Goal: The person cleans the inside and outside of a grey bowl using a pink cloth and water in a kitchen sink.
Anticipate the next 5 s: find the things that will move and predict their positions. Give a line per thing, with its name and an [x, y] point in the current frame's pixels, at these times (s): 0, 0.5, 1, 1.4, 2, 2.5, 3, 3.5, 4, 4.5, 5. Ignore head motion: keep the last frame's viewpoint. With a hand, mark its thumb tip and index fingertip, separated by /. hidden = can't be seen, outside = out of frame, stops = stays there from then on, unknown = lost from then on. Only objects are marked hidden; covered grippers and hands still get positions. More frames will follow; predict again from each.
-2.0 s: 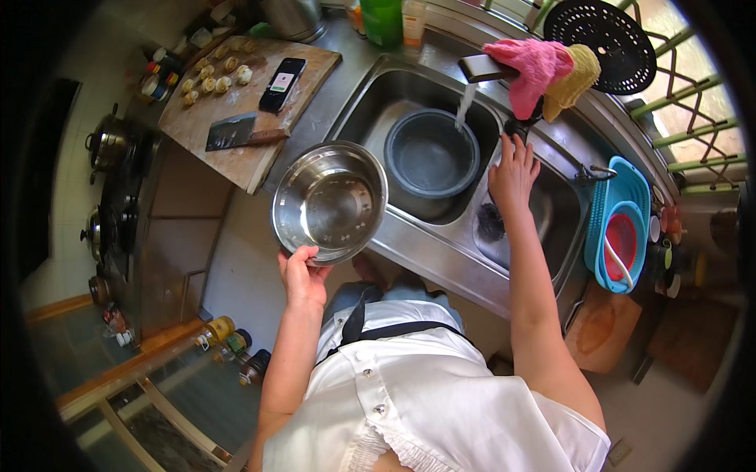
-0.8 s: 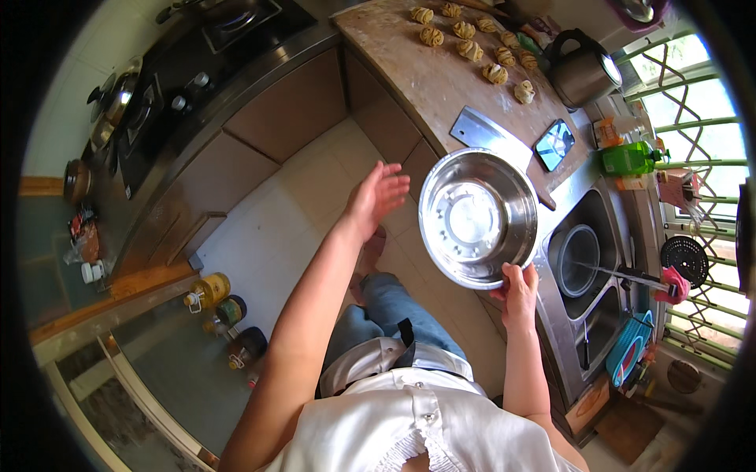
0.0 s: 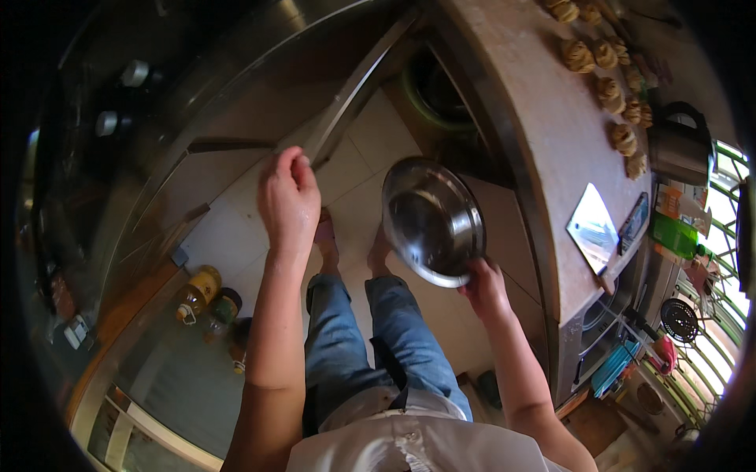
stainless steel bowl: [433, 221] [441, 108] [445, 95] [445, 95] hidden hidden hidden hidden hidden hidden hidden
brown cabinet door: [352, 94] [318, 115] [337, 108] [383, 100] [449, 146] [502, 222] hidden hidden hidden hidden hidden
left hand: [310, 174]/[304, 163] [311, 161]/[274, 142] [311, 172]/[281, 148] [365, 228]/[347, 176] [458, 185]/[449, 159] [496, 234]/[494, 224] [627, 224]/[622, 218] [624, 187]/[622, 150] stops
right hand: [469, 262]/[462, 263] [449, 131]/[441, 129] [434, 131]/[430, 129] [438, 252]/[430, 241] [508, 419]/[506, 409] [538, 394]/[538, 386] [570, 363]/[569, 355] [598, 341]/[596, 333] [600, 339]/[599, 333] [593, 342]/[591, 336] [592, 344]/[591, 337]

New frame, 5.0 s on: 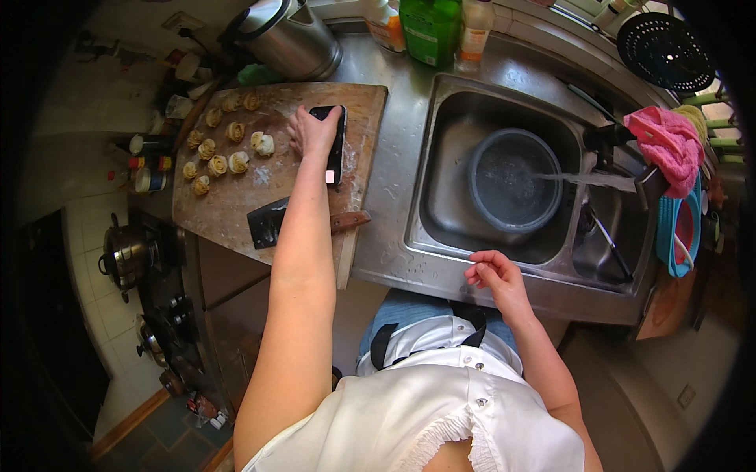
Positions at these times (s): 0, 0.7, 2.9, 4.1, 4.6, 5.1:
grey plastic bowl: [515, 181] [515, 181] [515, 181] [499, 236] [445, 276] [441, 283]
pink cloth: [667, 145] [666, 147] [513, 182] [484, 239] [484, 239] [428, 255]
left hand: [335, 109]/[297, 106] [455, 254]/[458, 242] [470, 237]/[468, 233] [455, 277]/[442, 263] [398, 311]/[397, 303] [400, 313]/[391, 297]
right hand: [479, 265]/[471, 259] [655, 177]/[666, 168] [528, 202]/[524, 188] [557, 190]/[556, 170] [499, 225]/[495, 205] [428, 286]/[423, 265]

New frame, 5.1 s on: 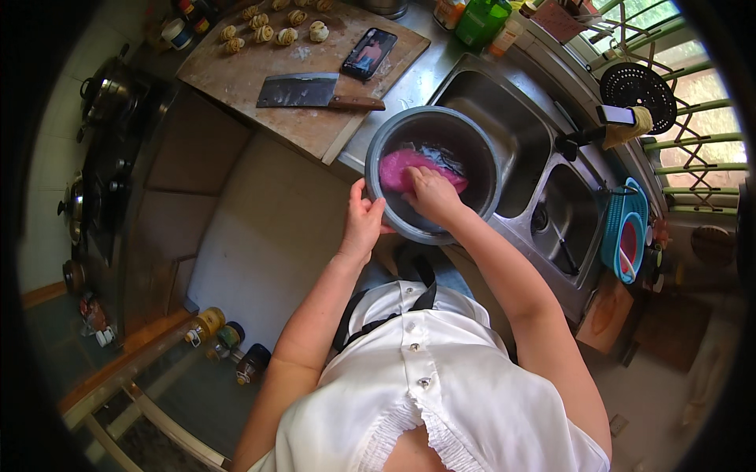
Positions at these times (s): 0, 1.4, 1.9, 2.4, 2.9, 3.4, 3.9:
grey plastic bowl: [433, 175] [496, 217] [489, 221] [488, 216] [490, 211] [479, 202] [460, 203]
pink cloth: [413, 171] [498, 242] [468, 232] [453, 231] [468, 239] [464, 195] [458, 185]
left hand: [383, 196]/[376, 183] [463, 242]/[457, 233] [449, 241]/[437, 223] [441, 229]/[436, 211] [431, 195]/[435, 199] [433, 198]/[432, 207] [417, 178]/[406, 175]
right hand: [406, 197]/[409, 174] [492, 271]/[485, 263] [454, 206]/[451, 184] [452, 216]/[447, 208] [452, 216]/[444, 203] [516, 159]/[518, 151] [469, 148]/[465, 134]

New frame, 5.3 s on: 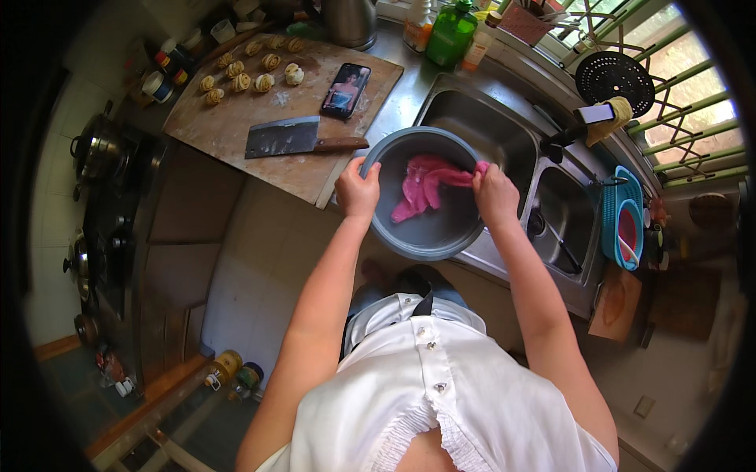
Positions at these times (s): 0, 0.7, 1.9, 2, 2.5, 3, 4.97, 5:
pink cloth: [428, 184] [418, 185] [429, 187] [428, 185] [428, 189] [414, 191] [398, 195] [398, 195]
left hand: [377, 164]/[367, 162] [396, 148]/[383, 140] [372, 160]/[360, 165] [370, 165]/[360, 171] [363, 171]/[361, 188] [346, 171]/[359, 191] [393, 218]/[398, 213] [393, 220]/[397, 215]
right hand: [477, 175]/[487, 176] [433, 145]/[435, 137] [474, 175]/[484, 175] [471, 169]/[483, 168] [472, 166]/[477, 162] [411, 212]/[414, 205] [416, 192]/[416, 190] [415, 192]/[415, 191]

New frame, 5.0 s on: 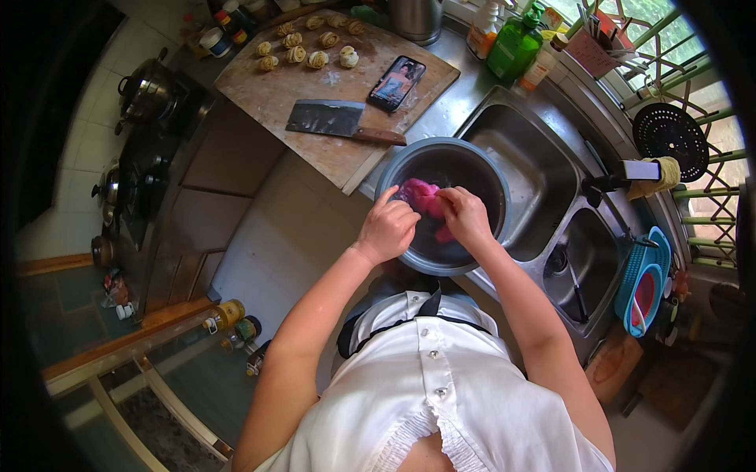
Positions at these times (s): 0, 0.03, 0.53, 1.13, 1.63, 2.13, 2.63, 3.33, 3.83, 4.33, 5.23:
pink cloth: [424, 198] [424, 198] [420, 199] [438, 205] [423, 212] [419, 197] [423, 186] [414, 205] [409, 193] [427, 189] [418, 197]
left hand: [413, 221]/[418, 217] [412, 222]/[417, 219] [415, 222]/[419, 219] [416, 222]/[420, 218] [396, 216]/[407, 197] [390, 206]/[378, 176] [396, 194]/[385, 170] [392, 191]/[383, 175] [394, 196]/[383, 169] [392, 196]/[387, 169] [398, 204]/[378, 179]
right hand: [442, 200]/[443, 198] [441, 200]/[443, 198] [436, 214]/[437, 197] [440, 191]/[437, 195] [419, 210]/[415, 209] [429, 168]/[430, 165] [405, 222]/[398, 217] [402, 175]/[408, 176] [402, 171]/[406, 175] [472, 152]/[467, 156] [400, 180]/[402, 177]

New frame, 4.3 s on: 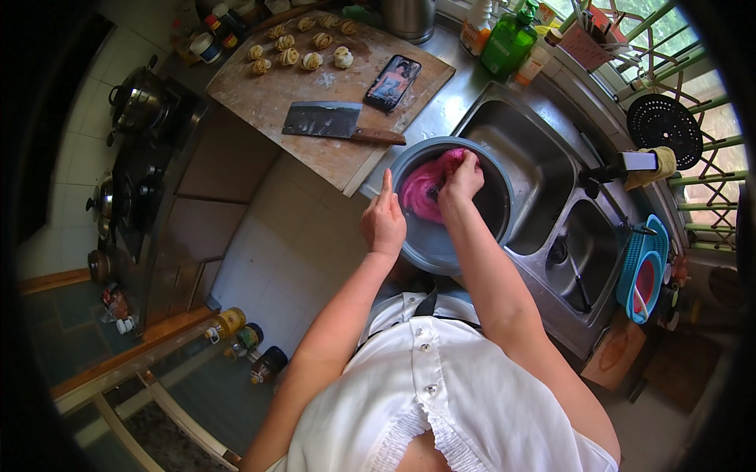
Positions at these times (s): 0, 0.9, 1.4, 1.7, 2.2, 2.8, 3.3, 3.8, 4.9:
pink cloth: [426, 188] [419, 196] [431, 218] [432, 230] [420, 199] [408, 197] [432, 200] [453, 208] [420, 173]
left hand: [393, 196]/[387, 170] [399, 205]/[378, 180] [392, 161]/[393, 159] [396, 163]/[400, 166] [391, 172]/[391, 174] [384, 188]/[386, 191] [391, 213]/[390, 206] [392, 152]/[410, 168] [405, 168]/[396, 167]
right hand: [470, 149]/[465, 153] [400, 181]/[402, 177] [396, 229]/[397, 216] [399, 219]/[399, 213] [431, 155]/[432, 153] [421, 175]/[426, 166] [408, 195]/[405, 192] [407, 187]/[407, 176] [416, 174]/[417, 169]

